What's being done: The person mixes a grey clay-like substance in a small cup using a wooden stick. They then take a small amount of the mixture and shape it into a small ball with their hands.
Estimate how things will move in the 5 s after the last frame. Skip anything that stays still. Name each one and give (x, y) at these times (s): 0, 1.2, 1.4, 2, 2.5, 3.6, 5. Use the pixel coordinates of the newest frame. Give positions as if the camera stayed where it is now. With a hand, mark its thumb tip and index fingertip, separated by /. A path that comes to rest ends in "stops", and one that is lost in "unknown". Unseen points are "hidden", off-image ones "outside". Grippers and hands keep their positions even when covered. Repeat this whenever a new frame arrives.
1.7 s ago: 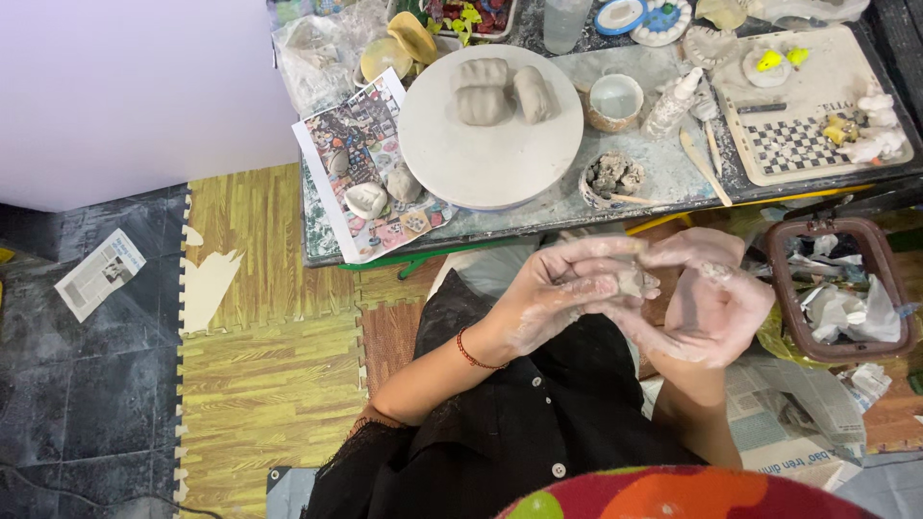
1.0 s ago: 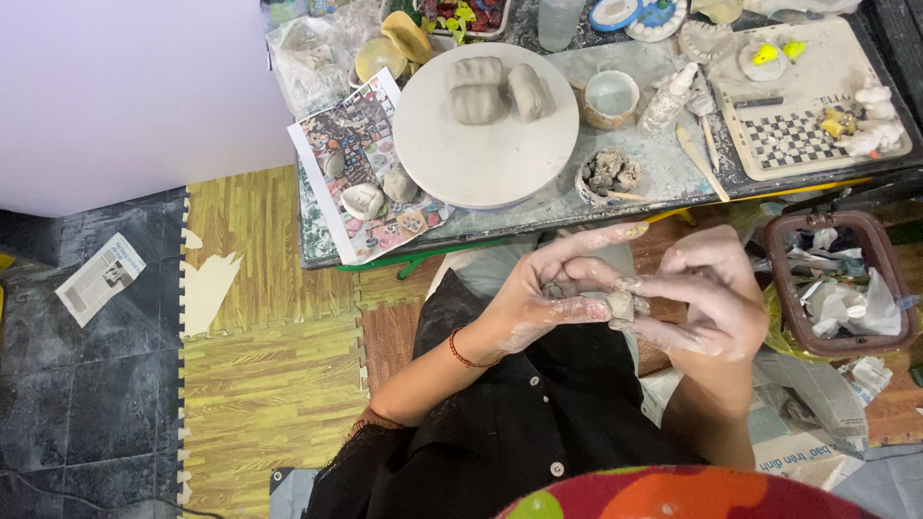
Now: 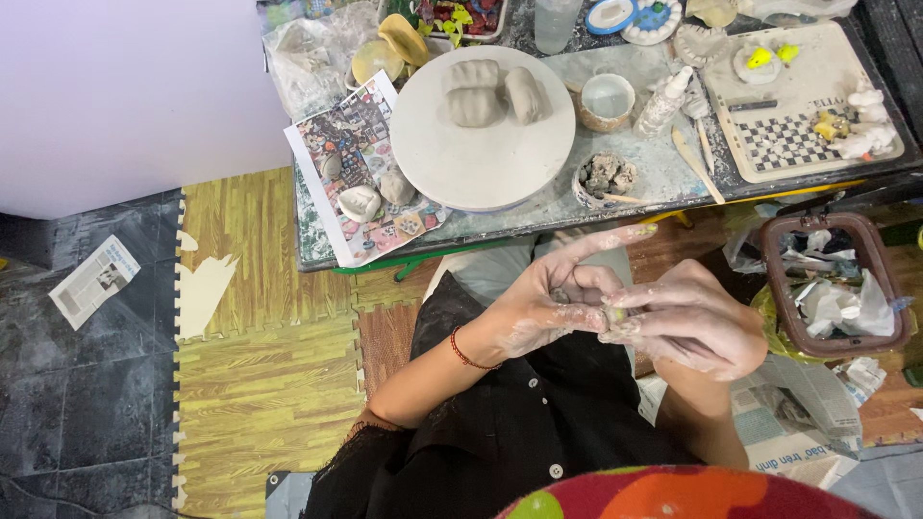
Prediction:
small grey and yellow clay ball: (614, 316) (627, 312) (622, 312) (624, 295) (630, 294) (630, 300) (618, 276)
left hand: (603, 328)/(634, 240) (606, 301)/(620, 229) (602, 298)/(621, 230) (595, 292)/(613, 224) (598, 289)/(618, 212) (603, 298)/(584, 197) (594, 274)/(605, 213)
right hand: (626, 341)/(638, 317) (633, 319)/(648, 285) (627, 328)/(640, 302) (651, 336)/(692, 277) (648, 306)/(762, 258) (628, 310)/(753, 268) (693, 347)/(684, 300)

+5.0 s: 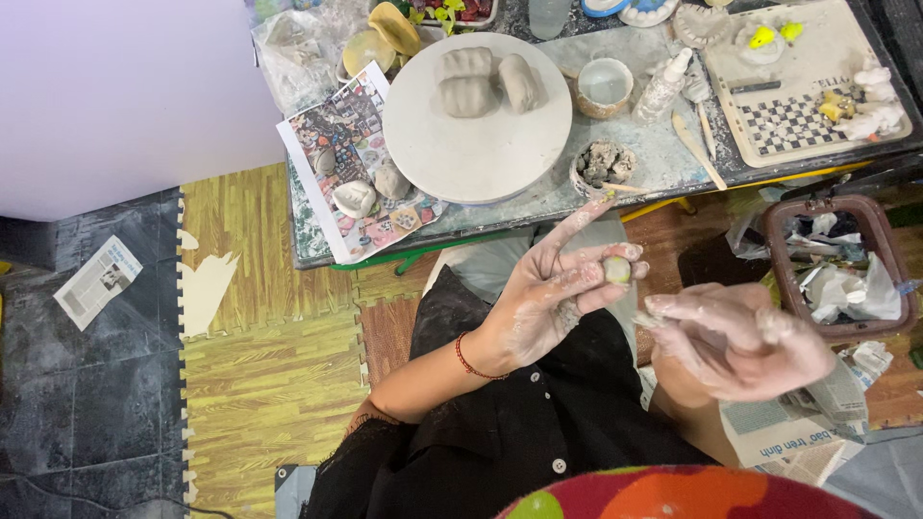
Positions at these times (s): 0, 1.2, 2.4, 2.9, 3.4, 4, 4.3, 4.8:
small grey and yellow clay ball: (617, 270) (622, 270) (594, 222) (585, 226) (572, 234) (552, 215) (536, 210) (546, 201)
rough grey clay lump: (567, 313) (576, 315) (562, 281) (563, 279) (553, 278) (540, 265) (529, 261) (537, 255)
left hand: (591, 269)/(602, 203) (598, 269)/(617, 217) (567, 230)/(587, 192) (565, 231)/(582, 185) (544, 238)/(579, 178) (526, 211)/(569, 167) (510, 212)/(546, 166) (520, 199)/(558, 162)
right hand: (697, 338)/(686, 292) (616, 299)/(678, 318) (611, 300)/(646, 270) (604, 316)/(710, 216) (569, 288)/(608, 204) (618, 284)/(603, 189) (659, 247)/(634, 236) (627, 312)/(578, 259)

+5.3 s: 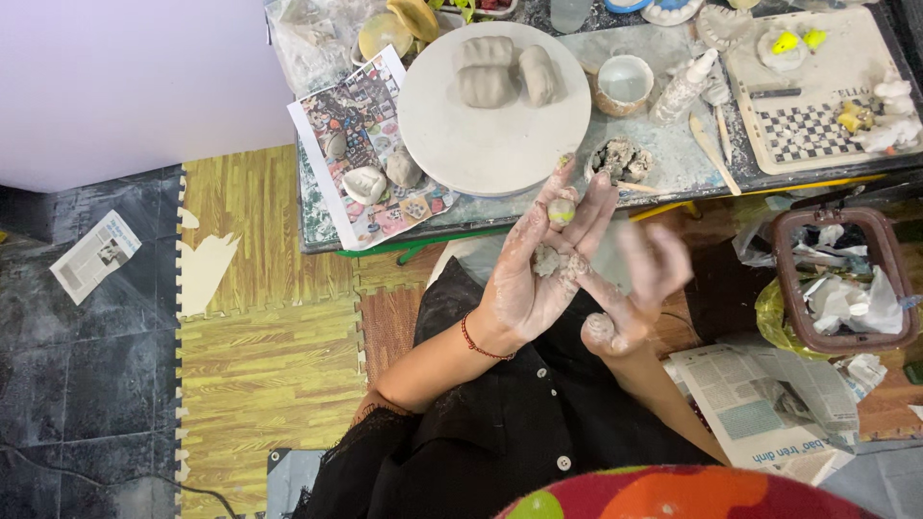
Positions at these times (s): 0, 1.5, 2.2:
right hand: (589, 324)/(574, 267) (653, 274)/(636, 239) (638, 267)/(623, 258)

